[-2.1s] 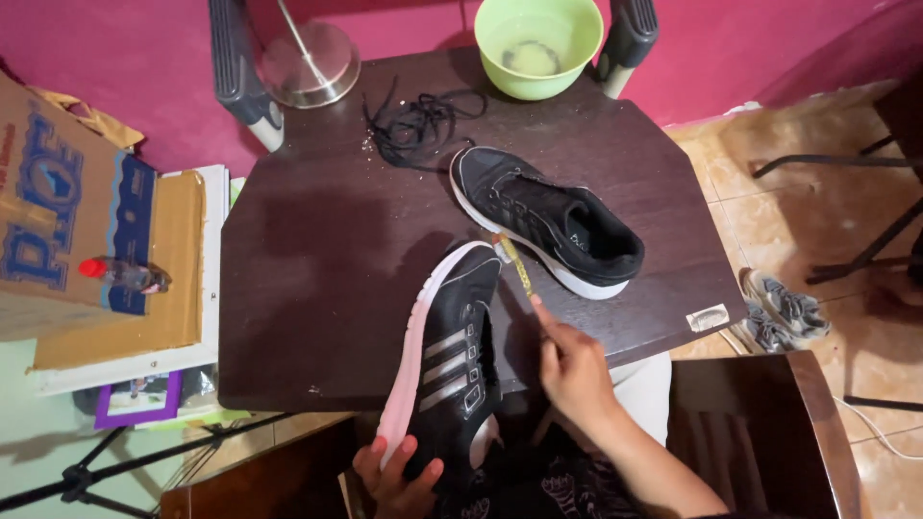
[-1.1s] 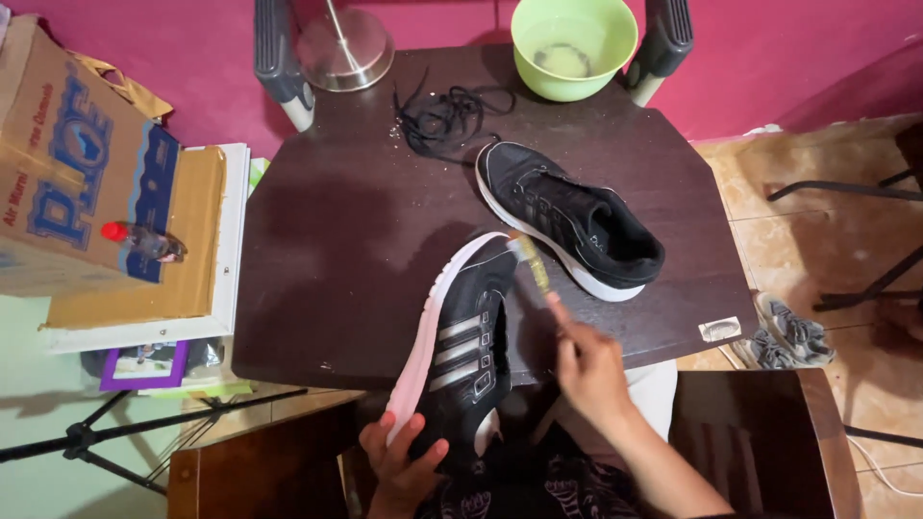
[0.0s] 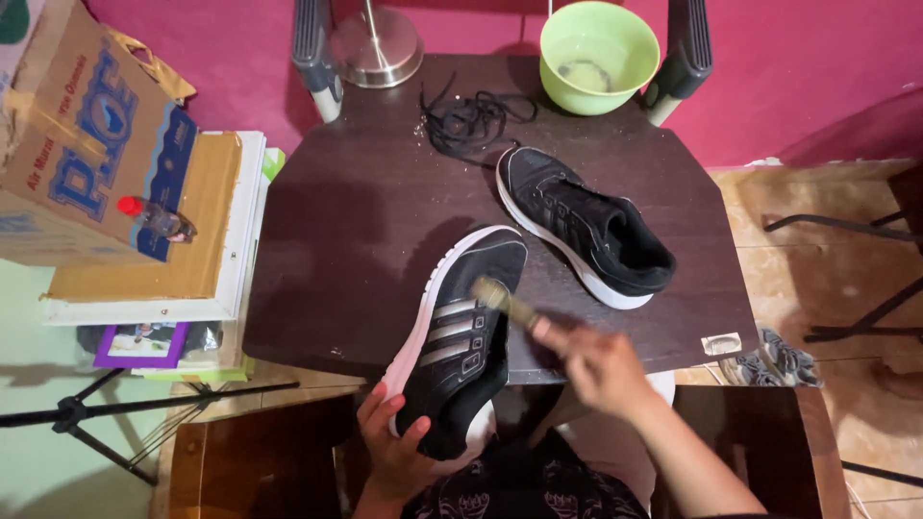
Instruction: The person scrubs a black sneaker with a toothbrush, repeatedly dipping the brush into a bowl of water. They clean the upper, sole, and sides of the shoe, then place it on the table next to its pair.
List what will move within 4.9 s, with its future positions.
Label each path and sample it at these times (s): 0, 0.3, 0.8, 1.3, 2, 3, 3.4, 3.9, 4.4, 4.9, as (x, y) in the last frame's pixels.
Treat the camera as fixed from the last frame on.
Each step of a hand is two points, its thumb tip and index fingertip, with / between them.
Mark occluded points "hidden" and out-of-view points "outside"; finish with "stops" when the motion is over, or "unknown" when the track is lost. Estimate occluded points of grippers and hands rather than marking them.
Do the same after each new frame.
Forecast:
yellow toothbrush: (522, 314) (536, 289) (523, 293) (625, 260) (727, 250) (766, 89) (649, 53) (627, 71) (641, 68) (660, 55)
black sneaker with white sole: (456, 343) (452, 338) (447, 330) (433, 311) (440, 233) (445, 242) stops
black sneaker with white sole: (586, 226) (586, 226) (586, 226) (586, 226) (583, 221) (644, 224) stops
left hand: (483, 428)/(424, 420) (481, 439)/(420, 416) (434, 399)/(407, 403) (442, 384)/(374, 364) (475, 301)/(405, 281) (397, 168)/(380, 140) (388, 171)/(379, 145) (385, 176)/(379, 147) stops
right hand: (573, 348)/(540, 333) (579, 332)/(554, 319) (564, 338)/(540, 311) (632, 326)/(635, 297) (649, 285)/(697, 306) (750, 139)/(755, 143) (661, 70)/(661, 60) (645, 82)/(639, 69) (662, 79)/(657, 71) (676, 85)/(675, 66)

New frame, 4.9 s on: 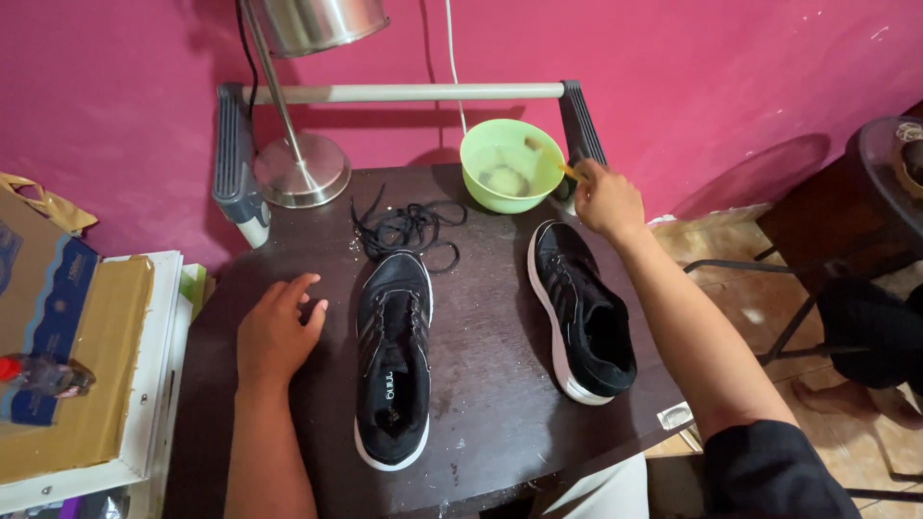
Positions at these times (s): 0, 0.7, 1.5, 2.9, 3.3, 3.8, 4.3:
yellow toothbrush: (562, 164) (550, 160) (538, 170) (553, 156) (552, 159) (549, 171) (534, 179)
right hand: (581, 188)/(577, 171) (573, 187)/(565, 168) (559, 183)/(548, 179) (576, 194)/(569, 173) (575, 187)/(567, 174) (572, 197)/(562, 172) (559, 188)/(547, 182)

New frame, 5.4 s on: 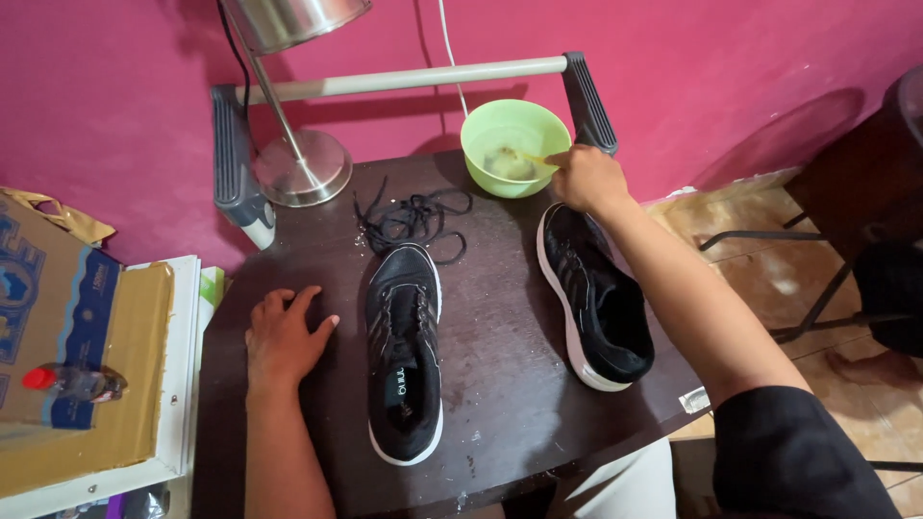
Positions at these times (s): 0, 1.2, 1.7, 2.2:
yellow toothbrush: (538, 160) (562, 140) (565, 133) (553, 158)
right hand: (561, 173)/(548, 162) (588, 183)/(577, 153) (590, 181)/(580, 147) (584, 196)/(567, 166)

